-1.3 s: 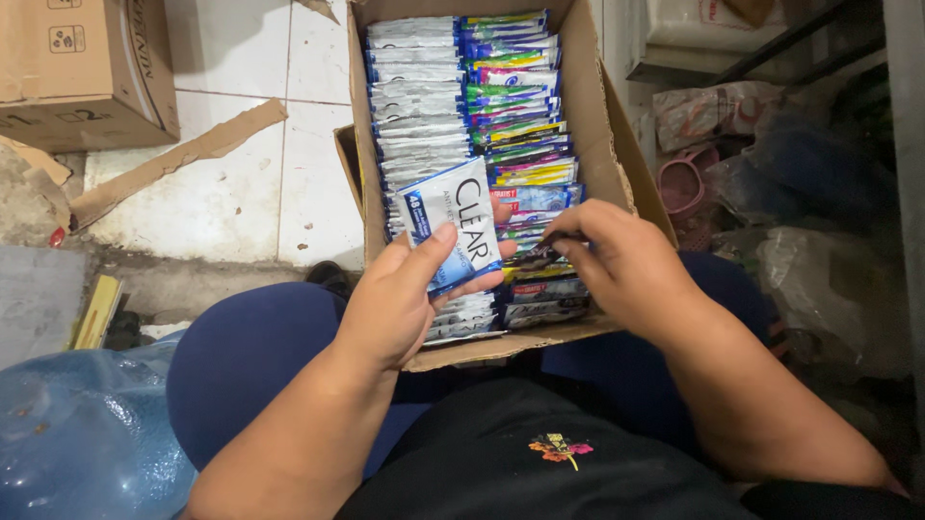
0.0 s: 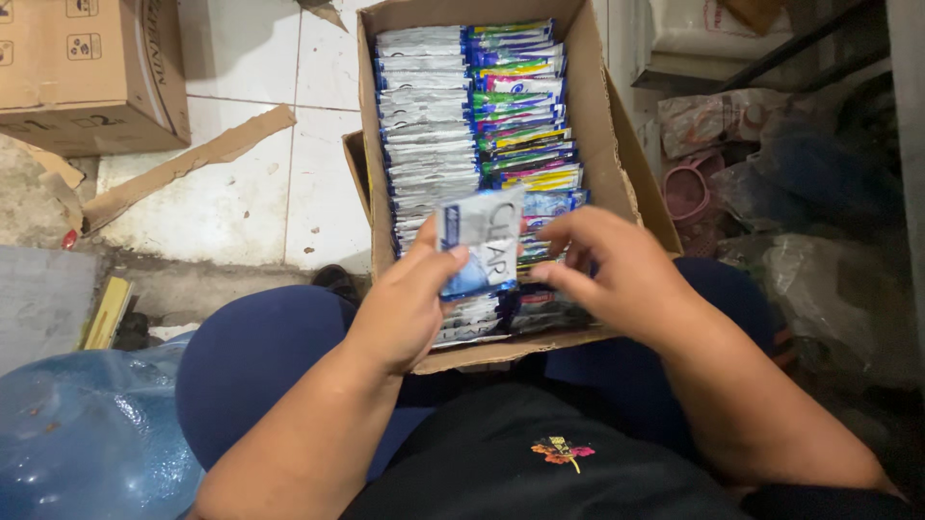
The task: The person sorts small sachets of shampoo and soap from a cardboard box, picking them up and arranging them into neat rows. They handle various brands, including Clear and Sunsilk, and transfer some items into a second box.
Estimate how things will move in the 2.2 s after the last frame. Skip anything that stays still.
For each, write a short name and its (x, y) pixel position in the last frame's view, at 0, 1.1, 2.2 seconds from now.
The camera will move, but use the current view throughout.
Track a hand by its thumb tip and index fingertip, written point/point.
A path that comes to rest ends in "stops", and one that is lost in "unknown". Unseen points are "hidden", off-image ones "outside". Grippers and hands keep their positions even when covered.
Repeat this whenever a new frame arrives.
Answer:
left hand: (463, 253)/(485, 205) (440, 295)/(451, 233) (535, 322)/(508, 211)
right hand: (545, 284)/(545, 243) (469, 338)/(464, 330) (517, 224)/(559, 148)

